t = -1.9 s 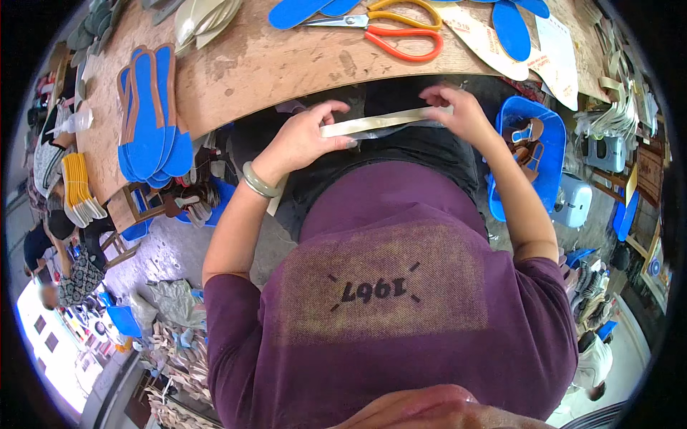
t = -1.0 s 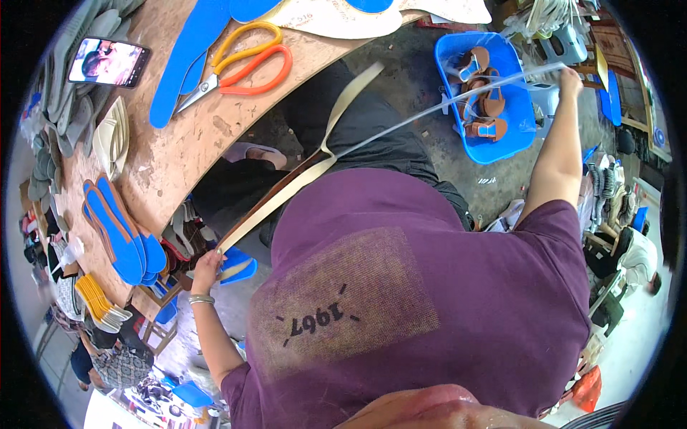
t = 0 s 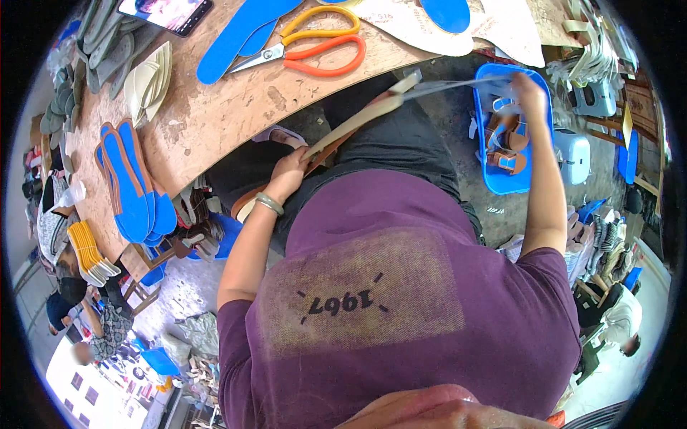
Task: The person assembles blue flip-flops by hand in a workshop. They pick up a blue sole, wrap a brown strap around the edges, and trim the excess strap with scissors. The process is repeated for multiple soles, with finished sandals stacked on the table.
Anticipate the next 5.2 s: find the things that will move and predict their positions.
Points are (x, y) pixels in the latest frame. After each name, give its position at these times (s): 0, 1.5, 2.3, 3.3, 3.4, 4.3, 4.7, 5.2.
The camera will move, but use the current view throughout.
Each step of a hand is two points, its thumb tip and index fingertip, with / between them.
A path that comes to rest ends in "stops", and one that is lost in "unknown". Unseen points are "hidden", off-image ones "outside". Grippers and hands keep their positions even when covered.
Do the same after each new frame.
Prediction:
long brown strap with cream underside: (354, 121) (258, 184) (275, 206) (273, 170) (280, 166) (191, 256) (181, 224) (227, 198)
left hand: (306, 159)/(310, 149) (227, 246)/(225, 240) (226, 244)/(222, 237) (257, 246)/(258, 241) (265, 243)/(266, 239) (178, 254)/(210, 208) (88, 277)/(78, 254) (169, 198)/(180, 179)
right hand: (514, 80)/(513, 74) (415, 15)/outside (362, 118)/(353, 112) (211, 235)/(227, 247) (195, 205)/(210, 233) (204, 304)/(216, 311) (296, 182)/(303, 190) (321, 51)/(283, 32)

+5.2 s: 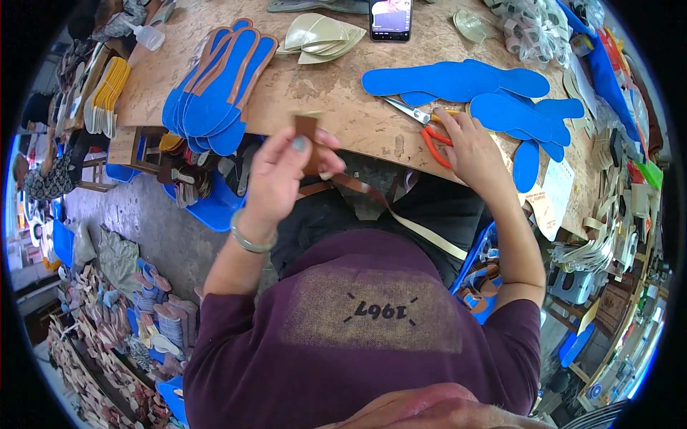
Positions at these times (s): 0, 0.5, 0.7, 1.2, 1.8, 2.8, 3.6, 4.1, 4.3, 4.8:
long brown strap with cream underside: (346, 181) (354, 136) (367, 138) (379, 155) (382, 175) (398, 187) (410, 157) (427, 164) (421, 148) (412, 140)
orange and yellow handled scissors: (427, 120) (430, 152) (444, 194) (413, 214) (413, 221) (420, 133) stops
blue sole: (520, 116) (520, 116) (520, 116) (520, 116) (520, 116) (506, 120) (380, 183) (367, 123) (380, 125) (379, 123)
left hand: (299, 135)/(319, 133) (350, 148)/(365, 151) (358, 152)/(373, 157) (366, 167)/(377, 174) (370, 184)/(378, 192) (388, 196)/(401, 178) (394, 198)/(413, 168) (373, 99)/(393, 100) (376, 102)/(389, 100) (368, 107)/(387, 103)
right hand: (447, 143)/(441, 113) (448, 190)/(450, 145) (457, 240)/(433, 178) (409, 255)/(408, 205) (402, 254)/(408, 210) (498, 127)/(496, 95) (431, 162)/(429, 138) (433, 119)/(426, 114) (428, 112)/(420, 105) (417, 112)/(411, 105)

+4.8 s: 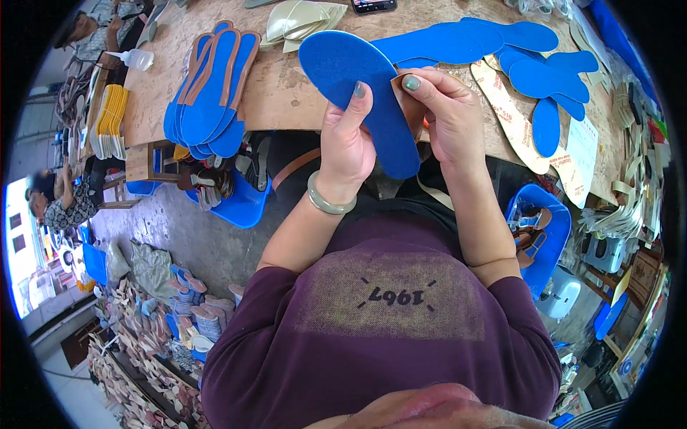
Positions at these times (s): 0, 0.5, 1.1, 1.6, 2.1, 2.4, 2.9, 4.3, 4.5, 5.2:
long brown strap with cream underside: (411, 112) (409, 113) (409, 114) (410, 123) (396, 126) (385, 122) (358, 122) (337, 114) (345, 115) (430, 173)
blue sole: (370, 99) (369, 98) (373, 100) (366, 99) (352, 112) (327, 106) (294, 120) (279, 120) (277, 114) (325, 96)
left hand: (355, 84)/(377, 76) (354, 86)/(373, 75) (358, 84)/(375, 76) (364, 102)/(376, 88) (363, 93)/(383, 73) (335, 88)/(358, 67) (299, 104)/(324, 73) (310, 98)/(319, 81) (320, 98)/(331, 87) (380, 181)/(379, 153)
right hand: (411, 80)/(403, 73) (409, 82)/(401, 75) (408, 82)/(400, 76) (408, 93)/(407, 92) (381, 96)/(371, 91) (390, 111)/(382, 101) (370, 134)/(363, 125) (364, 136)/(361, 130) (369, 124)/(363, 113) (413, 125)/(417, 118)

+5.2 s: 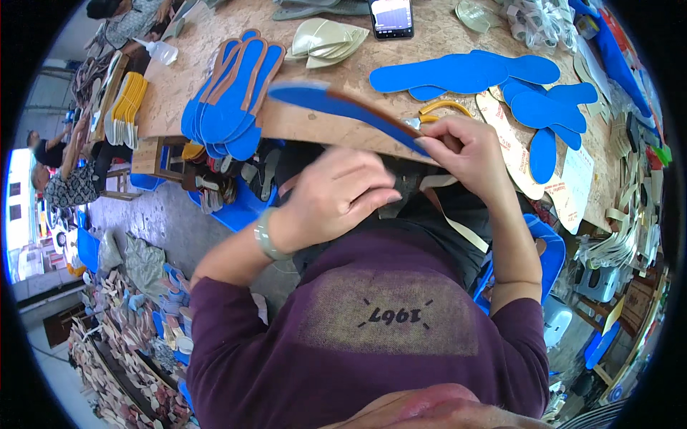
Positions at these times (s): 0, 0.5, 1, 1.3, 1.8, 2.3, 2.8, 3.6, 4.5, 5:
long brown strap with cream underside: (432, 191) (440, 189) (425, 165) (395, 119) (379, 127) (373, 149) (330, 100) (351, 131) (336, 139) (320, 162)
blue sole: (349, 109) (338, 172) (390, 161) (384, 145) (377, 153) (367, 158) (316, 116) (316, 127) (318, 140) (289, 164)
left hand: (385, 194)/(387, 168) (395, 153)/(393, 137) (404, 119)/(414, 120) (370, 92)/(391, 92) (375, 110)/(376, 107) (366, 118)/(363, 114) (334, 103)/(335, 82) (326, 113)/(332, 103) (345, 141)/(344, 131) (326, 176)/(329, 154)
right hand: (419, 146)/(424, 140) (436, 103)/(432, 83) (428, 106)/(430, 95) (406, 124)/(402, 114) (381, 136)/(377, 126) (382, 160)/(379, 148) (346, 96)/(337, 97) (373, 132)/(368, 128) (352, 150)/(350, 146) (334, 169)/(329, 161)

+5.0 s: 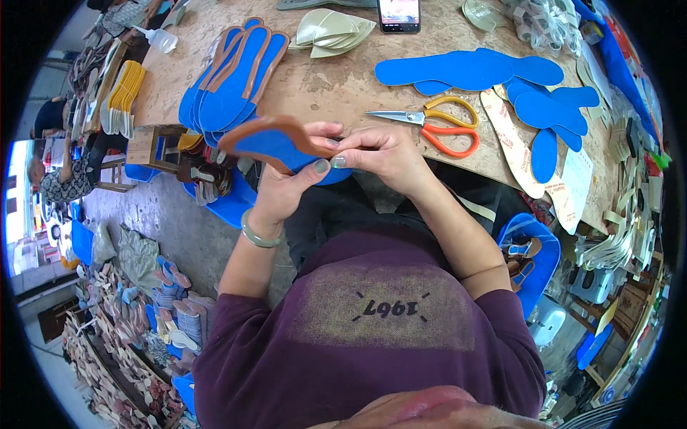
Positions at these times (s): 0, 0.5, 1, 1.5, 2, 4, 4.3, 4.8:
long brown strap with cream underside: (324, 152) (383, 178) (411, 221) (395, 200) (389, 191) (293, 173) (306, 167) (402, 192)
orange and yellow handled scissors: (424, 119) (424, 119) (424, 119) (424, 119) (430, 196) (438, 106) stops
blue sole: (292, 153) (361, 175) (319, 170) (316, 123) (324, 113) (366, 122) (223, 73) (219, 77)
left hand: (330, 167)/(334, 145) (352, 182)/(364, 169) (292, 176)/(297, 173) (327, 121)/(340, 116) (349, 127)/(358, 118) (364, 125)/(381, 128) (241, 64)/(222, 46) (379, 152)/(404, 158)
right hand: (338, 160)/(333, 152) (394, 165)/(381, 139) (480, 246)/(479, 225) (453, 136)/(435, 107) (447, 255)/(419, 180) (388, 147)/(373, 153) (418, 206)/(422, 193) (409, 222)/(405, 208)

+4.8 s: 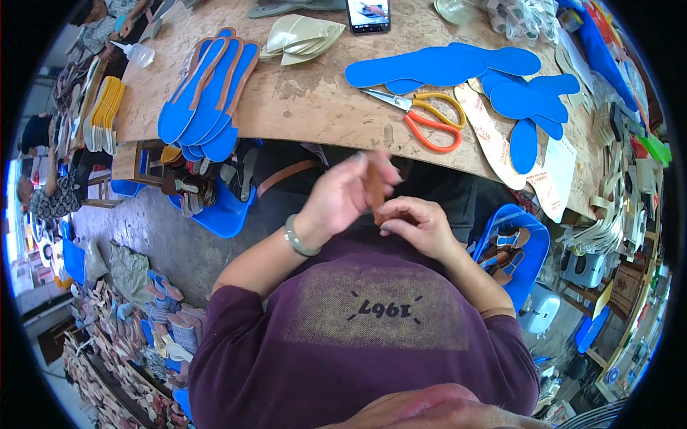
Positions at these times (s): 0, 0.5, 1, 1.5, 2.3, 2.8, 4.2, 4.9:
long brown strap with cream underside: (377, 193) (396, 177) (398, 194) (397, 199) (390, 201) (409, 215) (392, 143) (386, 165)
blue sole: (412, 65) (412, 65) (415, 65) (410, 67) (418, 29) (415, 145) (353, 130) (346, 137)
left hand: (354, 155)/(379, 158) (382, 189)/(384, 193) (386, 80)/(382, 51) (395, 83)/(390, 50) (391, 49)/(398, 28) (384, 147)/(402, 163) (346, 120)/(357, 109) (346, 129)/(369, 104)
right hand: (388, 222)/(383, 208) (408, 154)/(389, 134) (408, 106)/(407, 97) (410, 111)/(405, 100) (404, 108)/(399, 96) (448, 129)/(432, 117) (388, 116)/(382, 113) (367, 130)/(357, 123)

